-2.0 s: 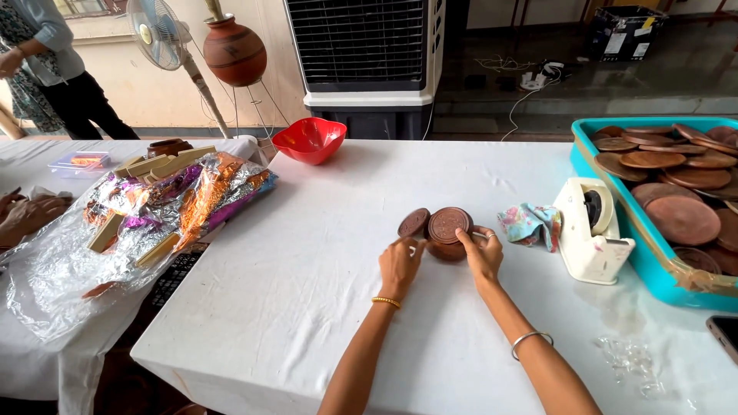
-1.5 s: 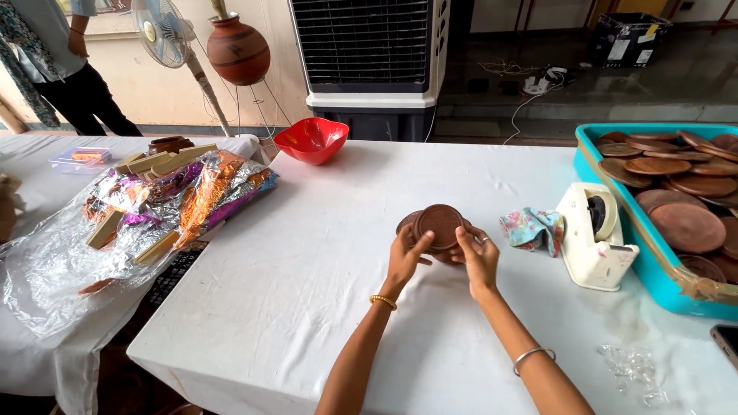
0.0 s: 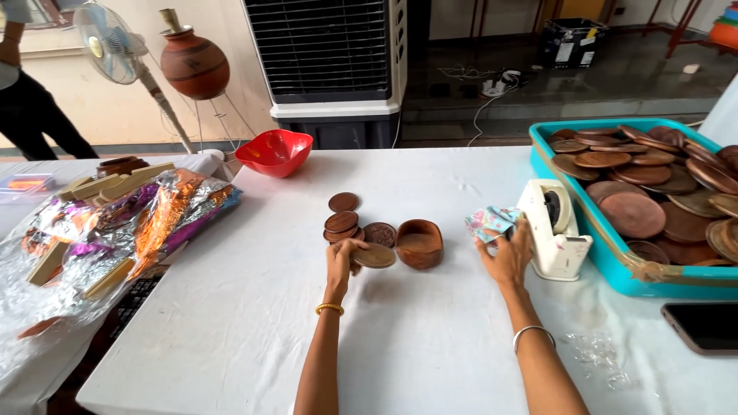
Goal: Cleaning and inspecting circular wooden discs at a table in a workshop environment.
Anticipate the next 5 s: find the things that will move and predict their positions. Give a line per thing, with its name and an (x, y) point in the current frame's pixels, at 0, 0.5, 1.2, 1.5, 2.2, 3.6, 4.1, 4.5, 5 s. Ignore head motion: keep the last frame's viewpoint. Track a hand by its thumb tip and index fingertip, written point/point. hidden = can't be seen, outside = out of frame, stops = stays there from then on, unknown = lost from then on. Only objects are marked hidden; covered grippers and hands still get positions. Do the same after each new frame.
round wooden coaster: (374, 255) (437, 284) (419, 283) (419, 292) (423, 285) (412, 274) (417, 277) stops
light blue floral cloth: (492, 224) (486, 230) (456, 236) (414, 270) (441, 257) (423, 257) (429, 262) (408, 268) (421, 265)
left hand: (349, 242)/(362, 248) (423, 275)/(432, 272) (407, 264)/(408, 259) (403, 268)/(403, 258) (417, 276)/(403, 254) (418, 288)/(417, 260) (417, 290)/(423, 280) (421, 293)/(417, 288) (428, 294)/(419, 269)
right hand: (478, 241)/(488, 229) (476, 233)/(497, 228) (464, 245)/(470, 234) (410, 266)/(415, 255) (440, 245)/(448, 250) (421, 259)/(433, 234) (424, 273)/(421, 251) (412, 280)/(408, 255) (427, 265)/(420, 245)

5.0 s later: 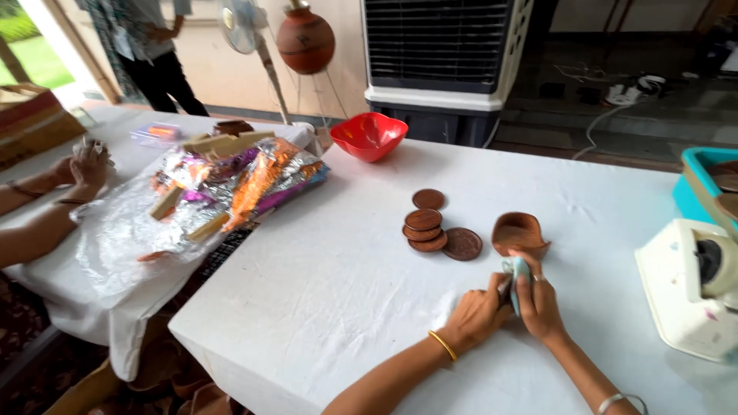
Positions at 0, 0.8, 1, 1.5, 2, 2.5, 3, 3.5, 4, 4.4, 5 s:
round wooden coaster: (505, 288) (505, 284) (494, 293) (504, 277) (490, 301) (499, 288) (493, 298) (499, 287) (506, 275) (496, 281) (500, 300)
light blue floral cloth: (517, 278) (525, 275) (514, 274) (519, 269) (502, 275) (518, 274) (505, 266) (490, 270) (520, 278) (509, 269) (524, 278)
left hand: (512, 309)/(507, 280) (512, 293)/(511, 281) (505, 301)/(502, 290) (507, 290)/(512, 267) (495, 301)/(500, 293) (499, 297)/(508, 274) (493, 295)/(497, 271) (494, 296)/(496, 285) (503, 288)/(508, 271) (498, 292)/(502, 269) (504, 302)/(515, 280)
right hand: (521, 278)/(515, 255) (530, 268)/(525, 254) (515, 275)/(517, 257) (524, 271)/(523, 255) (494, 293)/(497, 267) (525, 276)/(525, 260) (498, 286)/(486, 265) (491, 291)/(483, 273) (531, 269)/(535, 253) (510, 282)/(506, 254) (509, 291)/(517, 271)

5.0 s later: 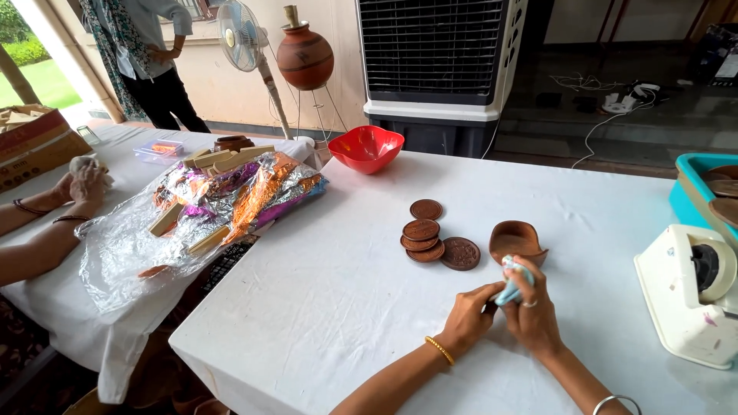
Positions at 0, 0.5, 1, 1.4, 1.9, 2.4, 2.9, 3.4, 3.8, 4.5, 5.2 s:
round wooden coaster: (491, 304) (486, 301) (493, 291) (500, 282) (493, 294) (488, 305) (502, 296) (500, 298) (496, 302) (489, 308) (494, 304)
light blue floral cloth: (513, 281) (501, 281) (489, 292) (516, 291) (488, 290) (500, 288) (519, 294) (512, 285) (492, 293) (504, 290) (505, 304)
left hand: (496, 306)/(506, 284) (490, 300)/(494, 281) (483, 301)/(492, 284) (498, 293)/(498, 283) (491, 313)/(490, 304) (494, 312)/(497, 296) (502, 312)/(509, 283) (499, 311)/(506, 293) (491, 310)/(492, 297) (493, 309)/(493, 303) (501, 320)/(501, 311)
right hand: (500, 294)/(506, 275) (493, 296)/(503, 264) (502, 290)/(501, 271) (519, 281)/(511, 274) (489, 299)/(480, 279) (502, 294)/(509, 270) (521, 292)/(519, 281) (509, 298)/(513, 274) (499, 300)/(494, 279) (498, 301)/(498, 278) (505, 309)/(499, 295)

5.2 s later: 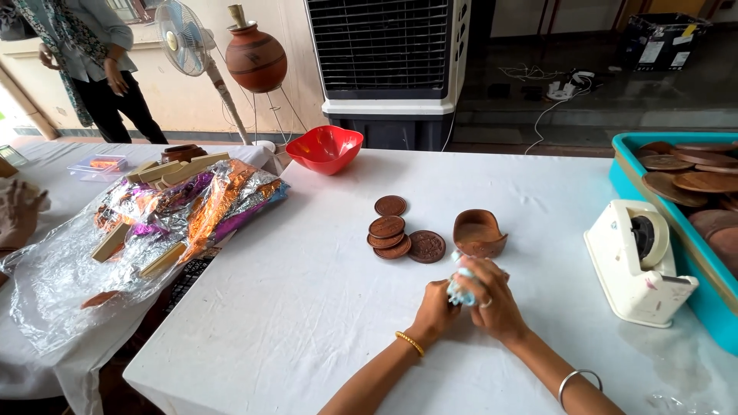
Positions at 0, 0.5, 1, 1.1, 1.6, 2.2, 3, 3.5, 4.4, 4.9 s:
round wooden coaster: (453, 287) (456, 283) (461, 299) (463, 299) (467, 285) (457, 294) (441, 286) (444, 286) (440, 279) (433, 274)
light blue floral cloth: (461, 286) (468, 270) (470, 279) (472, 282) (481, 273) (458, 261) (447, 273) (458, 278) (460, 280) (452, 273)
left hand: (461, 302)/(461, 294) (466, 293)/(466, 273) (467, 304)/(467, 278) (468, 304)/(470, 282) (472, 295)/(474, 260) (424, 261)/(462, 260) (414, 261)/(450, 255) (411, 263)/(456, 268) (412, 255)/(451, 255) (413, 254)/(445, 258)
right hand: (462, 290)/(455, 277) (476, 278)/(478, 257) (467, 294)/(473, 260) (469, 293)/(474, 263) (488, 265)/(476, 275) (463, 278)/(452, 255) (464, 288)/(454, 267) (455, 284)/(452, 270) (464, 287)/(453, 267) (460, 286)/(448, 263)

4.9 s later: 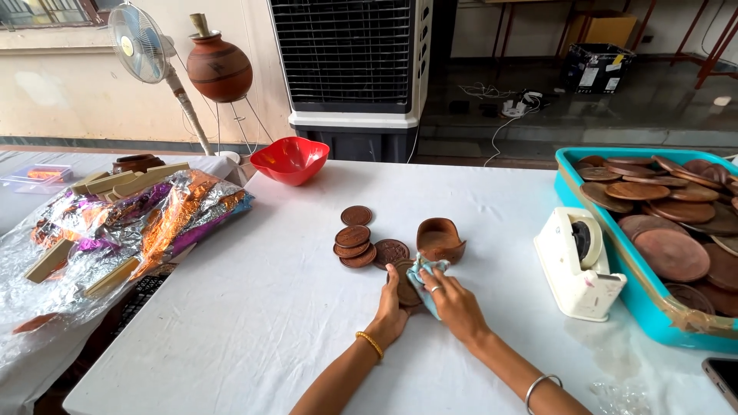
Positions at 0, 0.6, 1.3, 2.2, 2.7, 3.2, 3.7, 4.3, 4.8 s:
round wooden coaster: (406, 284) (401, 277) (428, 298) (433, 297) (436, 296) (442, 282) hidden hidden (445, 279)
light blue floral cloth: (424, 282) (419, 283) (440, 273) (423, 272) (442, 274) (452, 276) (442, 271) (437, 278) (454, 282)
left hand: (386, 265)/(417, 268) (384, 265)/(409, 262) (432, 307)/(441, 277) (426, 288)/(431, 282) (443, 301)/(446, 286) (446, 292)/(451, 273) (433, 301)/(436, 291) (433, 304)/(436, 295) (447, 285)/(453, 267)
right hand: (432, 295)/(421, 273) (428, 308)/(415, 286) (448, 286)/(449, 261) (428, 297)/(406, 284) (458, 286)/(455, 260) (463, 277)/(456, 257) (449, 296)/(431, 282) (455, 291)/(448, 272) (460, 283)/(455, 261)

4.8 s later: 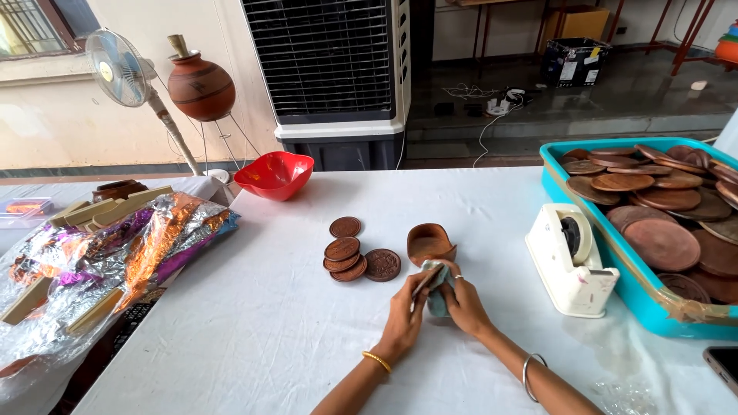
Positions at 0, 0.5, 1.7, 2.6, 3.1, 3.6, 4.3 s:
round wooden coaster: (426, 281) (421, 302) (426, 291) (423, 287) (422, 291) (422, 295) (422, 288)
light blue floral cloth: (437, 284) (430, 279) (437, 279) (435, 275) (422, 283) (431, 280) (435, 272)
left hand: (428, 288)/(432, 270) (423, 306)/(426, 299) (425, 297)/(428, 285) (420, 297)/(424, 281) (423, 308)/(426, 297) (428, 302)/(431, 283) (427, 293)/(428, 271)
right hand: (443, 284)/(437, 262) (437, 295)/(424, 275) (441, 289)/(432, 267) (440, 290)/(433, 265) (441, 291)/(429, 274) (443, 287)/(439, 265) (443, 286)/(442, 260)

